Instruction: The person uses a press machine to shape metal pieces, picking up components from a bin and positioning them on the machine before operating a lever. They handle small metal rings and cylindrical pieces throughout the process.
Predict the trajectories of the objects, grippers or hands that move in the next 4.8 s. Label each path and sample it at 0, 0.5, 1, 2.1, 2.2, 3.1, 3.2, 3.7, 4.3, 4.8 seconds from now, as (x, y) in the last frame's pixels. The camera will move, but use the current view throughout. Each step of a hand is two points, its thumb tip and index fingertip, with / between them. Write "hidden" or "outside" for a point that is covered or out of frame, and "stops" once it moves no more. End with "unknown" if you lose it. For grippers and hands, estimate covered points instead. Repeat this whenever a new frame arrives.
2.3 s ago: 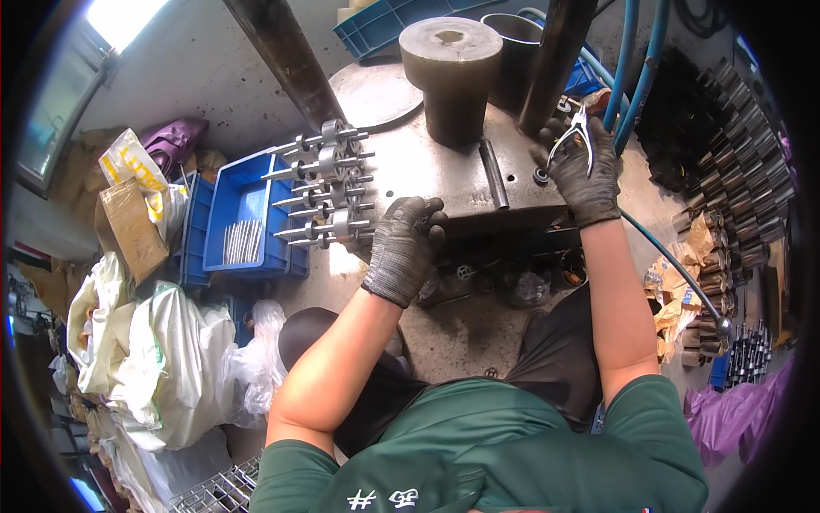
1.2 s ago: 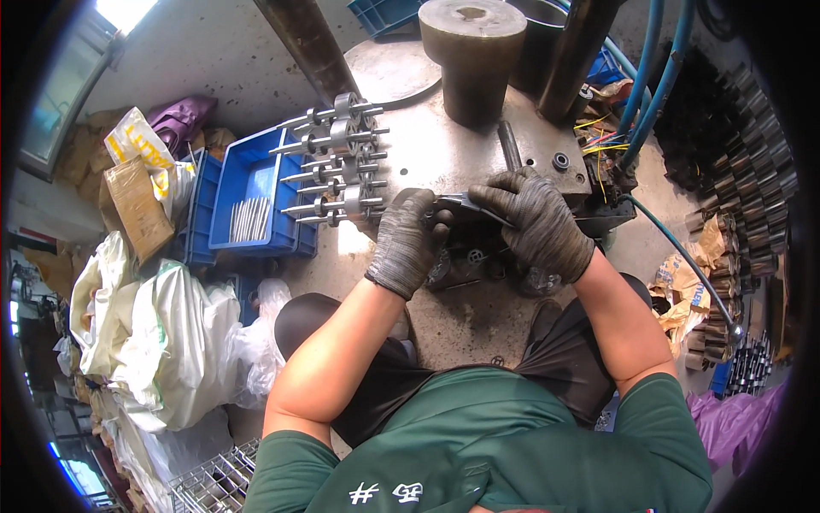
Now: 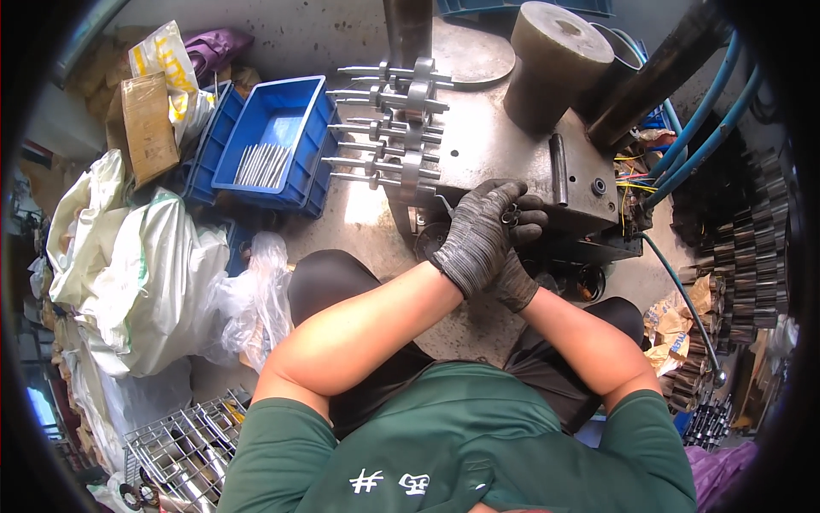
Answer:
bent-nose snap ring pliers: (448, 208) (444, 208) (437, 211) (554, 191) (555, 191) (566, 188) (560, 191) (530, 220) (547, 192) (524, 204)
left hand: (516, 186)/(520, 184) (519, 180)/(526, 182) (514, 179)/(512, 174) (519, 205)/(518, 204) (521, 206)/(520, 208) (517, 209)/(519, 216) (514, 206)/(516, 214) (506, 202)/(509, 204) (513, 205)/(513, 206) (478, 179)/(482, 178)
right hand: (458, 250)/(452, 224) (445, 245)/(439, 215) (436, 241)/(430, 218) (534, 219)/(540, 194) (535, 220)/(540, 194) (536, 216)/(538, 187) (536, 217)/(537, 188) (527, 226)/(525, 193) (535, 224)/(532, 185) (551, 234)/(537, 191)

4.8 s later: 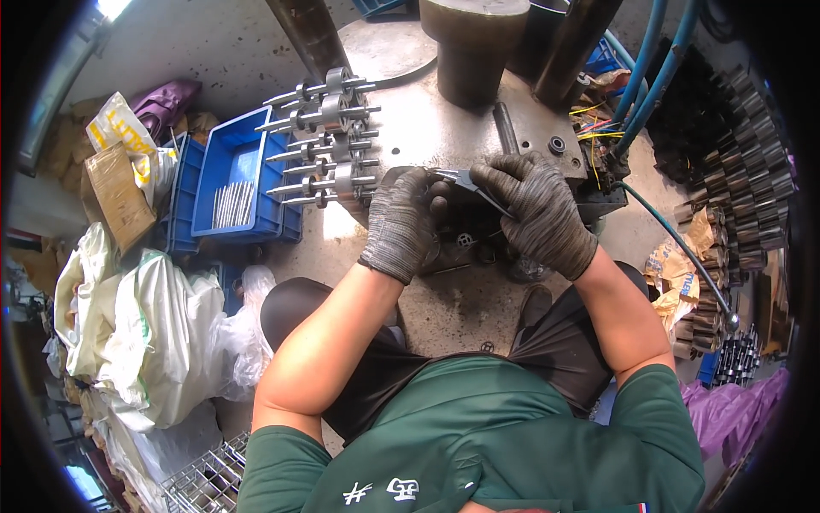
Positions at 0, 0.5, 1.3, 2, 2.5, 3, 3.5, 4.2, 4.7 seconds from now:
bent-nose snap ring pliers: (470, 185) (463, 185) (412, 211) (405, 216) (477, 194) (468, 210) (461, 192) (411, 191) (402, 191)
single small snap ring: hidden hidden hidden hidden hidden hidden (423, 169) (378, 162) (369, 162)
left hand: (422, 171)/(426, 169) (417, 174)/(423, 176) (430, 227)/(452, 222) (438, 224)/(452, 224) (431, 202)/(430, 200) (423, 198)/(424, 198) (422, 204)/(424, 198) (463, 234)/(457, 228) (443, 222)/(452, 221)
right hand: (508, 208)/(479, 169) (497, 209)/(471, 172) (415, 246)/(403, 194) (394, 257)/(395, 207) (507, 221)/(482, 173) (495, 231)/(469, 192) (479, 224)/(459, 179) (412, 218)/(407, 182) (403, 220)/(400, 176)

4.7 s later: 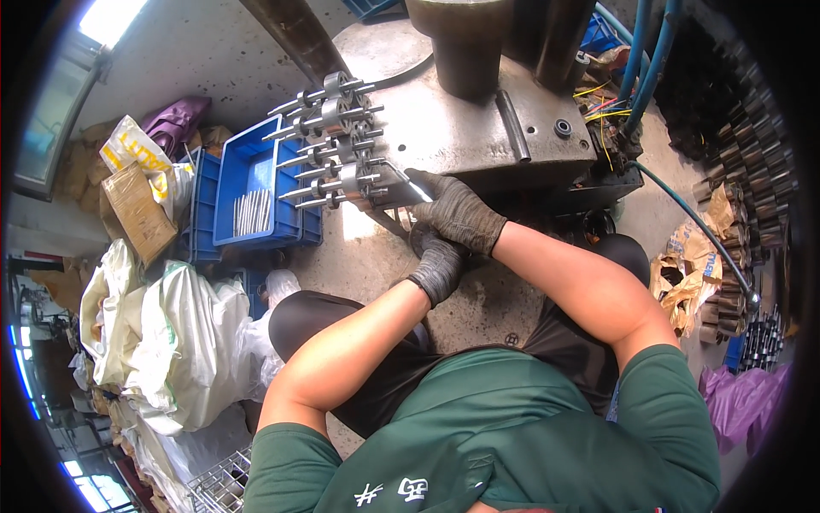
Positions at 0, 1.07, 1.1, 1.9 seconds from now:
bent-nose snap ring pliers: (414, 186) (461, 158) (468, 157) (472, 177)
left hand: (459, 215)/(468, 213) (463, 208)/(477, 206) (457, 202)/(477, 202) (444, 188)/(471, 186)
right hand: (417, 214)/(412, 171) (443, 198)/(440, 176) (454, 197)/(452, 175) (472, 204)/(469, 182)

